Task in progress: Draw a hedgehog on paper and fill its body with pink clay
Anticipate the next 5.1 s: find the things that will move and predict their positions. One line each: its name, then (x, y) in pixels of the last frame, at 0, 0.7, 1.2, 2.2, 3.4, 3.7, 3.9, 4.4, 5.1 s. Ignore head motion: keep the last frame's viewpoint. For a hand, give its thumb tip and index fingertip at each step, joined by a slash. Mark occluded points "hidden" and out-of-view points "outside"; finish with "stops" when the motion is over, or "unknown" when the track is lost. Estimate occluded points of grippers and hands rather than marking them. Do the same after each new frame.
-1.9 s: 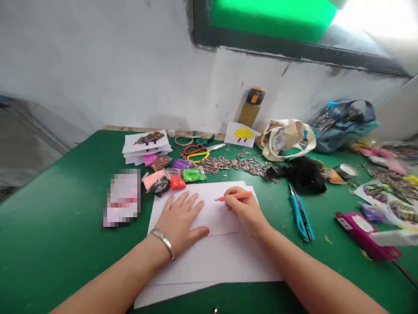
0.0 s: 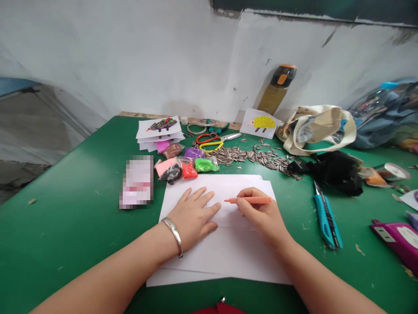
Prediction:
orange marker pen: (249, 201) (250, 197) (247, 199) (241, 204) (239, 204) (240, 203) (242, 200) (248, 196) (263, 191)
left hand: (215, 224)/(221, 207) (212, 224)/(220, 208) (211, 222)/(220, 209) (209, 223)/(216, 212) stops
right hand: (238, 198)/(239, 202) (240, 194)/(240, 199) (237, 198)/(239, 202) (232, 204)/(233, 206) (231, 204)/(230, 207) (233, 202)/(231, 205) (235, 200)/(234, 203) (241, 195)/(241, 200) (258, 192)/(256, 196)

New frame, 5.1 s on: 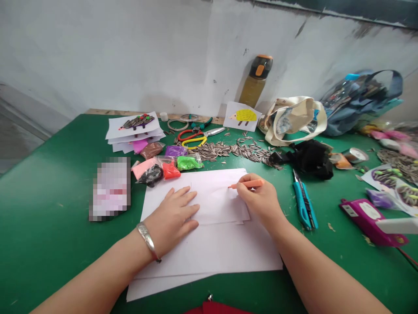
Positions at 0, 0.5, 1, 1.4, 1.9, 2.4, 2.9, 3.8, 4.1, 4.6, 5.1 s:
orange marker pen: (246, 185) (256, 184) (246, 192) (233, 195) (225, 204) (225, 202) (224, 202) (225, 202) (225, 202) (225, 204) (222, 207)
right hand: (241, 187)/(239, 191) (250, 187)/(251, 193) (237, 194)/(237, 199) (226, 191)/(224, 198) (220, 204)/(221, 206) (219, 204)/(218, 205) (220, 204)/(218, 205) (220, 202)/(218, 203) (218, 202)/(217, 203) (219, 203)/(217, 205) (217, 208)/(215, 211)

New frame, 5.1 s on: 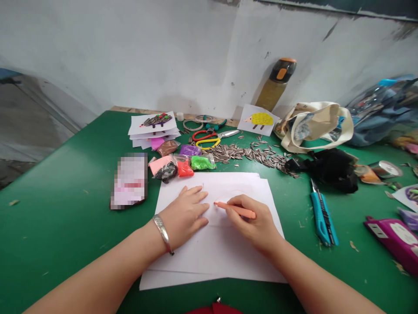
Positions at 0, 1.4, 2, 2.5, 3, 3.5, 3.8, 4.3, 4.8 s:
orange marker pen: (235, 209) (233, 213) (237, 210) (243, 210) (254, 205) (265, 201) (272, 198) (274, 194) (274, 194)
right hand: (230, 209)/(228, 212) (230, 214)/(228, 217) (233, 212)/(231, 214) (241, 209)/(240, 215) (252, 207)/(253, 211) (262, 203)/(260, 207) (270, 199)/(270, 203) (271, 194)/(274, 199) (271, 194)/(273, 199)

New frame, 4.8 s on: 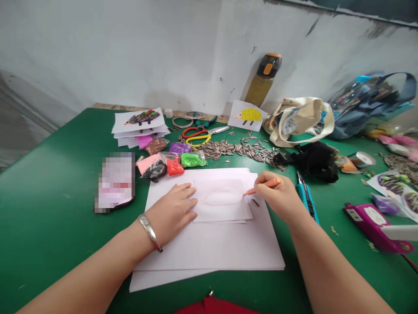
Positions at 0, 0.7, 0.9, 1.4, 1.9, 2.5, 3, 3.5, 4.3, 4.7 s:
orange marker pen: (262, 188) (231, 207) (228, 207) (223, 229) (225, 214) (220, 213) (223, 208) (230, 201) (265, 186) (245, 203)
right hand: (259, 188)/(261, 193) (221, 206)/(221, 209) (220, 208)/(219, 209) (214, 225)/(207, 222) (218, 212)/(215, 213) (215, 213)/(211, 213) (216, 209)/(214, 208) (223, 200)/(221, 204) (253, 186)/(253, 194) (238, 199)/(238, 209)

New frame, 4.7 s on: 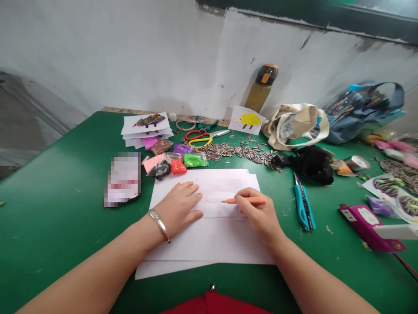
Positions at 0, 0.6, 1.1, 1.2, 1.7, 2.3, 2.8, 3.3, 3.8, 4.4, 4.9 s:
orange marker pen: (244, 201) (243, 202) (242, 202) (242, 202) (239, 204) (240, 206) (241, 204) (241, 201) (260, 196) (255, 200) (254, 200)
right hand: (237, 197)/(237, 206) (236, 200)/(235, 207) (236, 202)/(234, 206) (236, 202)/(234, 206) (233, 202)/(230, 206) (234, 206)/(232, 211) (235, 204)/(234, 209) (235, 202)/(234, 206) (252, 195)/(256, 204) (249, 199)/(248, 205) (249, 200)/(248, 206)

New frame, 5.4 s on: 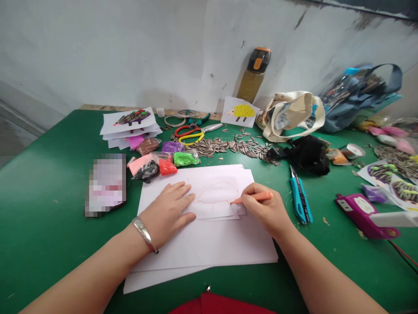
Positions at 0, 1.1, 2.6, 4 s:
orange marker pen: (251, 198) (258, 187) (217, 210) (215, 209)
right hand: (246, 198)/(246, 205) (251, 186)/(248, 178) (210, 206)/(204, 206) (211, 206)/(205, 207)

